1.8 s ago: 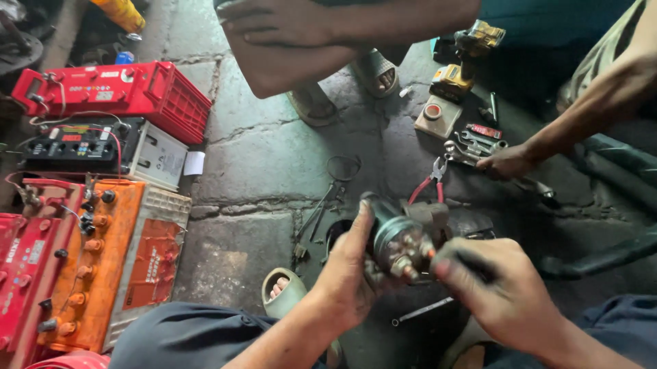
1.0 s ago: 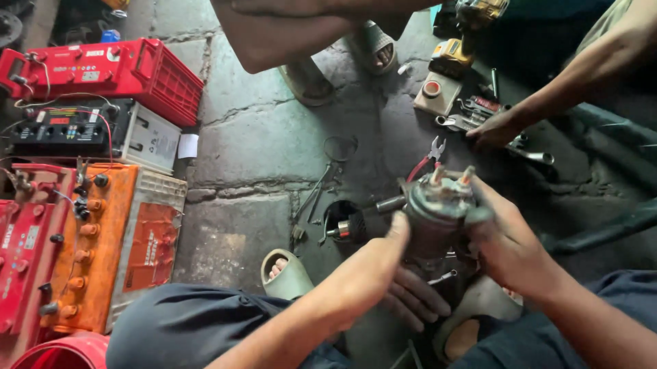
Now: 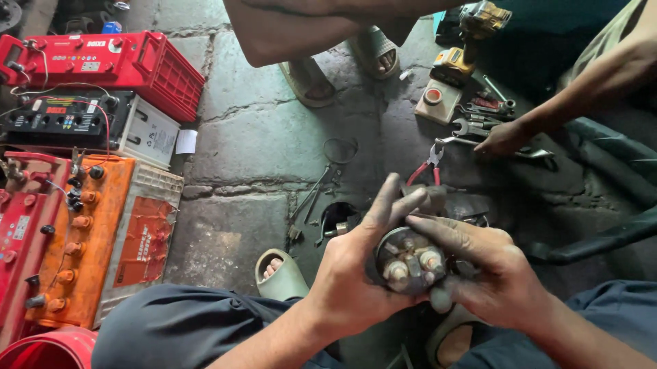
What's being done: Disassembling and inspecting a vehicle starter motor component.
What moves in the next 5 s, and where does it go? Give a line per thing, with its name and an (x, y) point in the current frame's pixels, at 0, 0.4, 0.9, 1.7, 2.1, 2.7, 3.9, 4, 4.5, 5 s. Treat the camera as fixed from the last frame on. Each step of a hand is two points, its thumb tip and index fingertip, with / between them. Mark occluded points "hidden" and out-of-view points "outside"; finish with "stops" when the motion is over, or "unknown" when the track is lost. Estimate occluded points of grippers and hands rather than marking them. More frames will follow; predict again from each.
black cylindrical starter solenoid: (411, 260) (412, 262) (410, 263) (409, 269) (403, 258) (405, 258) (379, 233) (376, 229) (383, 231) (399, 228)
silver coil spring: hidden (466, 270) (464, 271) (469, 278) (451, 270) (452, 268) (505, 240) (493, 234) (469, 252) (467, 294)
left hand: (429, 291)/(389, 177) (428, 287)/(364, 167) (428, 288)/(354, 170) (415, 295)/(380, 183) (425, 290)/(372, 170) (422, 293)/(379, 173) (404, 266)/(373, 171) (410, 259)/(371, 174) (383, 218)/(378, 196) (391, 250)/(376, 187)
right hand: (437, 278)/(417, 219) (433, 289)/(420, 221) (423, 302)/(418, 220) (430, 303)/(432, 249) (425, 293)/(418, 235) (421, 292)/(418, 237) (484, 205)/(470, 222) (482, 194)/(459, 208) (426, 254)/(422, 223) (446, 240)/(425, 256)

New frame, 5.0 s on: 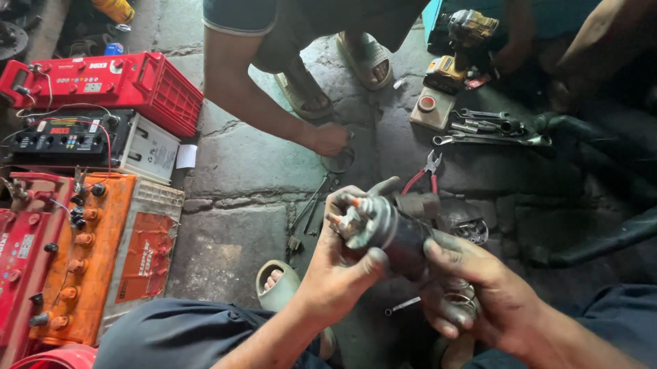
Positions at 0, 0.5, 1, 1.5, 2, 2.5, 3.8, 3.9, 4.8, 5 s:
black cylindrical starter solenoid: (390, 234) (407, 236) (407, 243) (403, 255) (398, 254) (387, 256) (379, 242) (382, 249) outside (483, 366)
silver coil spring: (460, 297) (488, 261) (486, 261) (480, 266) (477, 270) (465, 272) (443, 246) (444, 231) (489, 241) (473, 231)
left hand: (380, 256)/(365, 194) (410, 282)/(388, 206) (407, 291)/(386, 213) (414, 303)/(380, 226) (406, 302)/(404, 225) (398, 297)/(391, 233) (391, 245)/(393, 239) (375, 239)/(394, 241) outside outside/(500, 368)
right hand: (437, 244)/(419, 260) (450, 255)/(436, 208) (447, 269)/(432, 207) (442, 297)/(421, 210) (441, 296)/(426, 210) (426, 300)/(415, 213) (410, 217)/(391, 206) (434, 178)/(394, 207) (492, 182)/(442, 209) (486, 195)/(452, 221)

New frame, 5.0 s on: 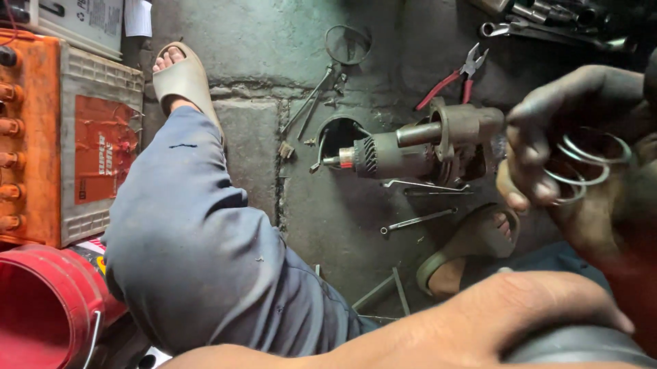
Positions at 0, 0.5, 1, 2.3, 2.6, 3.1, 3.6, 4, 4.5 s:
black cylindrical starter solenoid: (570, 348) (426, 224) (437, 232) (436, 226) stops
silver coil spring: (583, 166) (533, 145) (499, 176) (485, 200) (487, 199) (471, 202) (461, 201) (473, 201) (474, 206)
left hand: outside/(586, 349) (482, 272)/(440, 177) (534, 299)/(471, 179) (488, 261)/(423, 179) (487, 259)/(423, 174) (480, 258)/(419, 171) (476, 258)/(419, 176) (480, 260)/(418, 184) (480, 265)/(419, 173)
right hand: (636, 111)/(547, 147) (554, 166)/(543, 93) (517, 187)/(531, 148) (475, 221)/(508, 183) (468, 224)/(498, 188) (476, 238)/(477, 177) (483, 234)/(463, 207) (482, 215)/(480, 173) (490, 222)/(466, 171)

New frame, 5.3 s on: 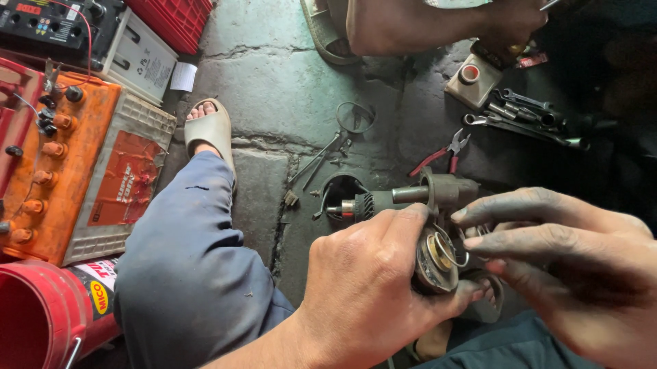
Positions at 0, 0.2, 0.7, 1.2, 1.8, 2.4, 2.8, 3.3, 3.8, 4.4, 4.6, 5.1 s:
black cylindrical starter solenoid: (434, 260) (435, 260) (436, 260) (433, 259) (428, 260) (409, 261) (415, 261) (423, 258) (423, 257) (391, 226) (350, 206) (401, 281)
silver coil spring: (462, 244) (468, 248) (472, 242) (471, 240) (475, 244) (445, 229) (476, 247) (474, 253) (493, 250) (502, 192) (535, 184) (420, 257)
left hand: (476, 296)/(424, 218) (477, 296)/(424, 215) (478, 299)/(426, 224) (476, 296)/(425, 223) (496, 303)/(443, 220) (472, 301)/(456, 262) (487, 321)/(464, 248) (479, 303)/(432, 211) (477, 307)/(438, 215) (409, 182)/(398, 169) (396, 200)/(363, 149) (425, 321)/(403, 199)
right hand: (488, 268)/(470, 248) (488, 263)/(468, 230) (492, 256)/(477, 217) (494, 261)/(488, 219) (486, 268)/(460, 225) (474, 271)/(468, 215) (459, 284)/(459, 266) (469, 283)/(461, 225) (468, 271)/(498, 237) (476, 222)/(493, 165) (525, 199)/(532, 153) (418, 282)/(417, 229)

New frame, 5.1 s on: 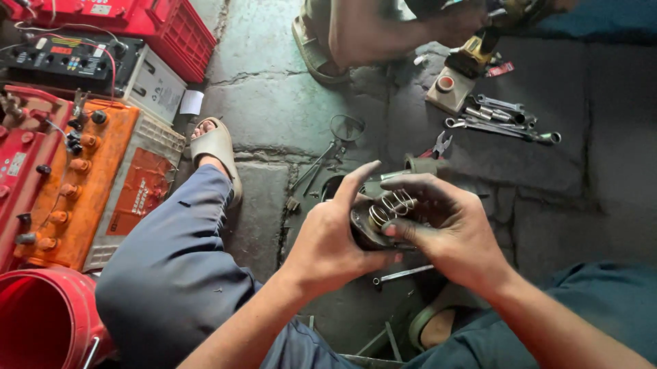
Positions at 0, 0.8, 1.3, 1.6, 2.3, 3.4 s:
black cylindrical starter solenoid: (375, 225) (319, 281) (279, 207) (286, 204) hidden hidden
silver coil spring: (391, 208) (338, 266) (283, 195) (285, 188) hidden hidden
left hand: (397, 257)/(371, 159) (339, 276)/(337, 271) (286, 197)/(269, 199) (299, 203)/(268, 194) (292, 182)/(261, 168) (441, 177)/(433, 154)
right hand: (391, 229)/(387, 186) (378, 292)/(372, 234) (392, 302)/(379, 255) (398, 298)/(387, 248) (440, 304)/(436, 279) (428, 353)/(424, 339)

